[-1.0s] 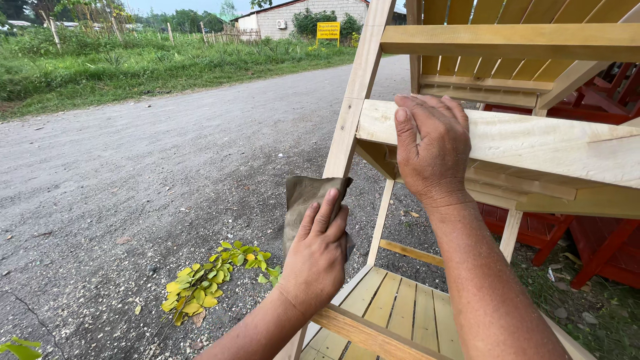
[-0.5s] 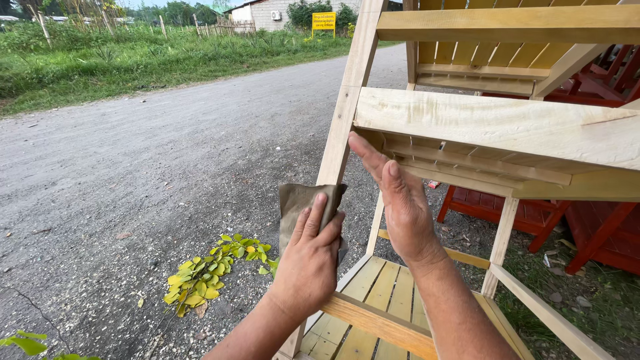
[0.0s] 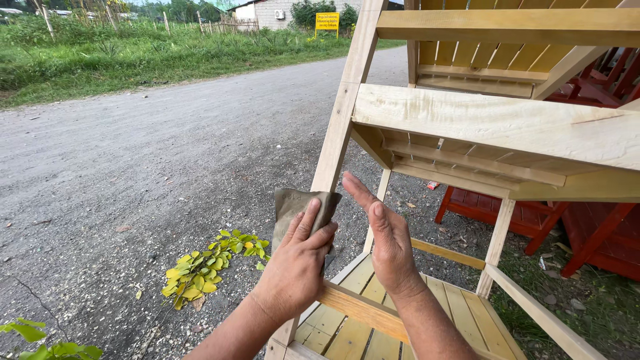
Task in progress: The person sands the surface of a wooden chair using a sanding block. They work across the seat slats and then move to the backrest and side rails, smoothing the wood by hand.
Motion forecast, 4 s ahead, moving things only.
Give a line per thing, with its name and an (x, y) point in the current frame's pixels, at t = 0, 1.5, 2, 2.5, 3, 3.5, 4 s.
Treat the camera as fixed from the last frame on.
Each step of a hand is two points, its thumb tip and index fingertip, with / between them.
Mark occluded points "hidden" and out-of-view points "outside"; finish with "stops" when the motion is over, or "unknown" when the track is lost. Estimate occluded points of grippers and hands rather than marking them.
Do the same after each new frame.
folded gray-brown sandpaper: (301, 215) (308, 209) (313, 194) (308, 221) (300, 237) (286, 266) (279, 291)
left hand: (323, 251)/(331, 231) (330, 242)/(341, 224) (342, 215)/(351, 196) (330, 254)/(344, 232) (320, 270)/(331, 236) (304, 302)/(300, 262) (301, 332)/(308, 291)
right hand: (378, 205)/(346, 183) (373, 207)/(345, 183) (379, 204)/(353, 180) (374, 201)/(349, 179) (364, 204)/(334, 186) (362, 206)/(334, 186) (338, 219)/(312, 206)

